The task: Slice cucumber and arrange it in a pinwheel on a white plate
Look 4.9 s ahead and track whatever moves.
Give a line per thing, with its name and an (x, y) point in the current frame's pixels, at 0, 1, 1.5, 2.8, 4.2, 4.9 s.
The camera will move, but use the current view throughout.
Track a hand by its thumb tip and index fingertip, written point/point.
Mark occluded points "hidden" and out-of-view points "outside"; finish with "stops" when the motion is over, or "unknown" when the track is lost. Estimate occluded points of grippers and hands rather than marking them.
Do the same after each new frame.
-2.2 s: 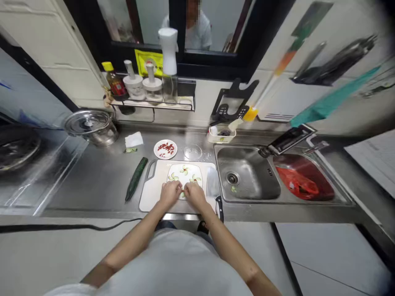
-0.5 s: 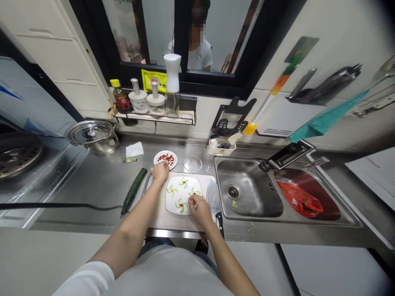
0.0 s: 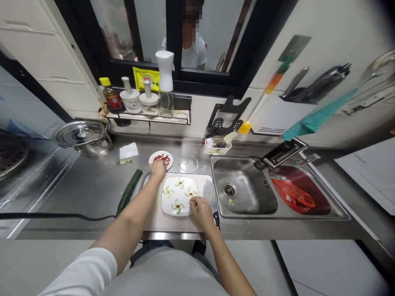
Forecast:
small red chili piece: hidden hidden (175, 176) (179, 202) (167, 190) (167, 190)
right hand: (194, 201)/(191, 204) (195, 203)/(192, 205) (192, 202)/(189, 205) (182, 203)/(181, 207) (170, 190)/(170, 191) (170, 190)/(170, 191)

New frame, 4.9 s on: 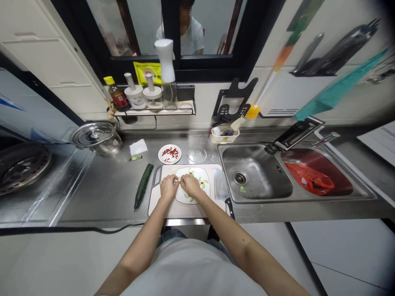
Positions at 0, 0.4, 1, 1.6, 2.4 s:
left hand: (178, 181)/(177, 179) (178, 181)/(177, 179) (175, 180)/(176, 179) (170, 188)/(171, 186) (175, 192)/(174, 188)
right hand: (182, 181)/(182, 182) (183, 180)/(183, 181) (187, 178)/(186, 179) (213, 193)/(211, 192) (208, 194)/(209, 189)

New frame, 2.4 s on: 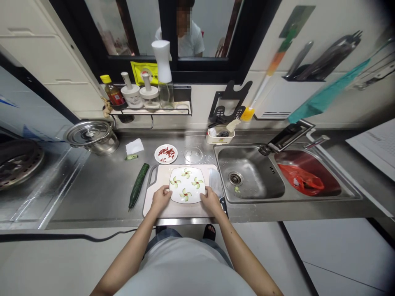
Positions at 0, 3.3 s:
left hand: (170, 191)/(170, 188) (181, 193)/(181, 186)

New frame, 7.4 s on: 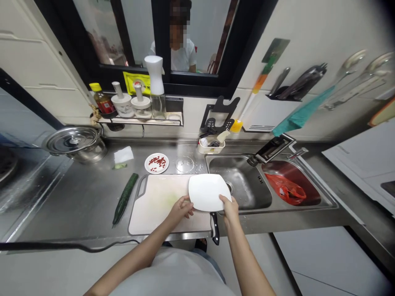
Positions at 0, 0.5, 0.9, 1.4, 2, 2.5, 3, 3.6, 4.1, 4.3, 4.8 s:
empty white square plate: (209, 192) (192, 175) (187, 167) (186, 165) stops
long green cucumber: (125, 198) (125, 198) (125, 198) (125, 198) (125, 198) (125, 198) (125, 198) (123, 194) (147, 203) stops
black-handled kitchen knife: (213, 215) (213, 215) (213, 215) (213, 215) (213, 215) (213, 215) (213, 215) (208, 204) stops
left hand: (192, 203)/(191, 198) (179, 183)/(177, 181) (175, 175)/(175, 171) (175, 172)/(174, 169) (173, 172)/(174, 169) (173, 170)/(171, 167) (148, 181)/(147, 177) (132, 185)/(128, 179) (156, 201)/(159, 191) (159, 204)/(163, 193) (157, 204)/(163, 194)
right hand: (219, 195)/(222, 193) (203, 181)/(203, 177) (196, 173)/(197, 168) (195, 172)/(198, 167) (194, 171)/(200, 167) (194, 170)/(201, 166) (212, 197)/(213, 196) (209, 206)/(214, 207) (208, 206)/(213, 208) (208, 207)/(213, 208) (207, 205)/(208, 206)

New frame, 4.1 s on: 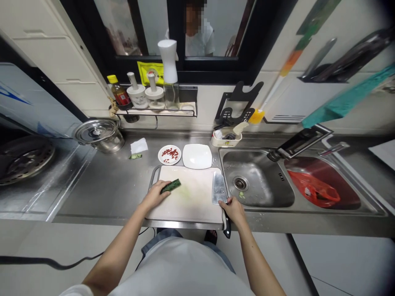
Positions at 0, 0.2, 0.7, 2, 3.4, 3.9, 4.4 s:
black-handled kitchen knife: (222, 200) (221, 199) (219, 200) (189, 192) (188, 194) (185, 190) (185, 190)
left hand: (169, 191)/(172, 182) (172, 194)/(175, 184) (170, 194)/(176, 185) (174, 190)/(182, 183) stops
right hand: (221, 201)/(226, 203) (221, 201)/(226, 203) (219, 199)/(221, 200) (193, 197)/(192, 200) (193, 201)/(191, 200) (190, 197)/(188, 196) (189, 196)/(187, 196)

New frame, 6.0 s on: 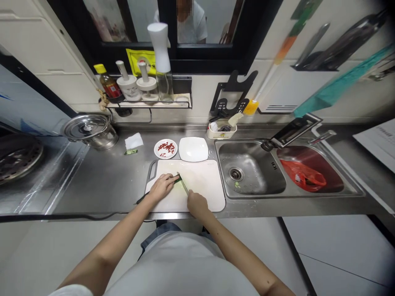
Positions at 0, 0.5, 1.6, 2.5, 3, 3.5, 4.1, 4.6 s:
black-handled kitchen knife: (187, 190) (182, 180) (193, 190) (198, 192) (202, 191) (203, 191) (198, 188) (188, 186)
round cucumber slice: hidden hidden (186, 179) (174, 172) (161, 165) stops
left hand: (173, 182)/(180, 176) (173, 183)/(180, 176) (173, 183)/(174, 176) (174, 171)/(173, 171) (161, 165)/(160, 164) (160, 163)/(161, 162) (173, 178)/(174, 176) (177, 181)/(180, 178)
right hand: (192, 196)/(190, 196) (186, 185)/(183, 184) (197, 195)/(197, 190) (204, 201)/(202, 190) (206, 199)/(206, 190) (207, 199)/(207, 191) (202, 194)/(201, 195) (191, 190)/(192, 192)

